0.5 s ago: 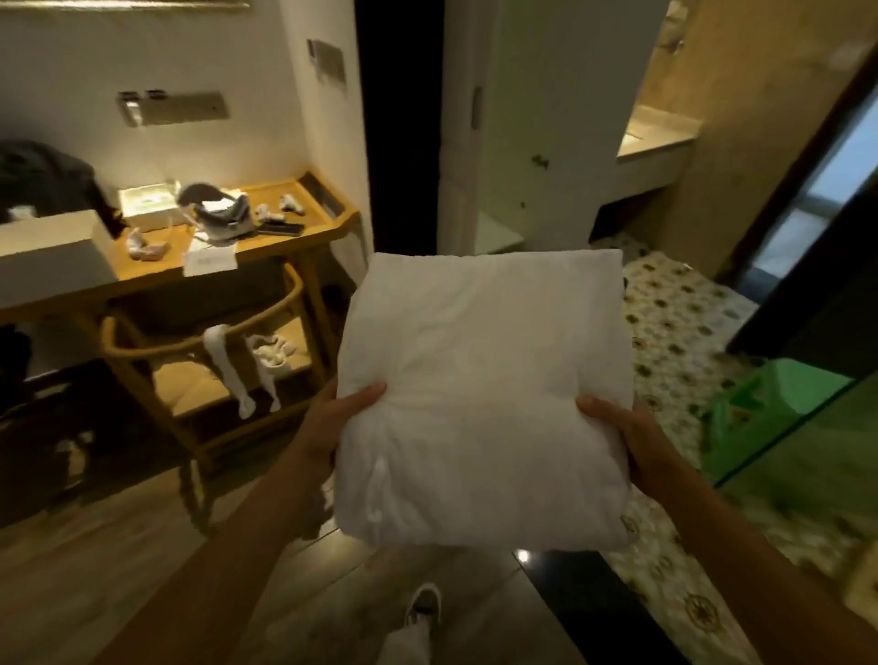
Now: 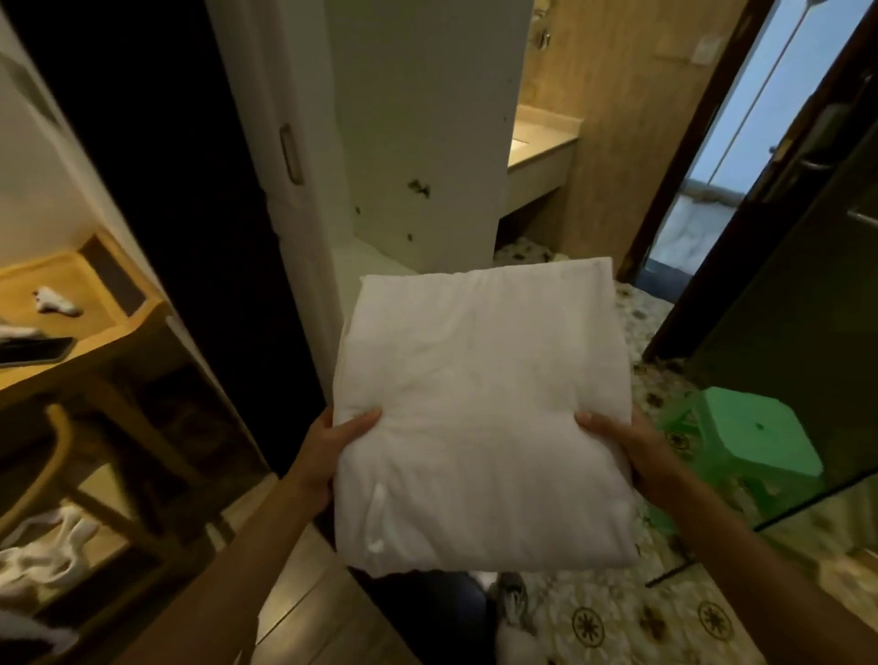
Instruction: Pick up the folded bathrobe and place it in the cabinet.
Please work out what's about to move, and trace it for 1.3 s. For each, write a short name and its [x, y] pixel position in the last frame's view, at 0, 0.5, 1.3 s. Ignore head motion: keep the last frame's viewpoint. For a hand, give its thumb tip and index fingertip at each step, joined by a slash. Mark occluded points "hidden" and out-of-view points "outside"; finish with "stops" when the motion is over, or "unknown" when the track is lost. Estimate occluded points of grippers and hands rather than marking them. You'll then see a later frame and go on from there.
folded white bathrobe: [484, 418] [471, 251] [347, 237]
left hand: [381, 411]/[370, 395] [424, 250]/[410, 270] [322, 238]/[317, 252]
right hand: [576, 418]/[577, 387] [514, 231]/[513, 222] [364, 220]/[364, 227]

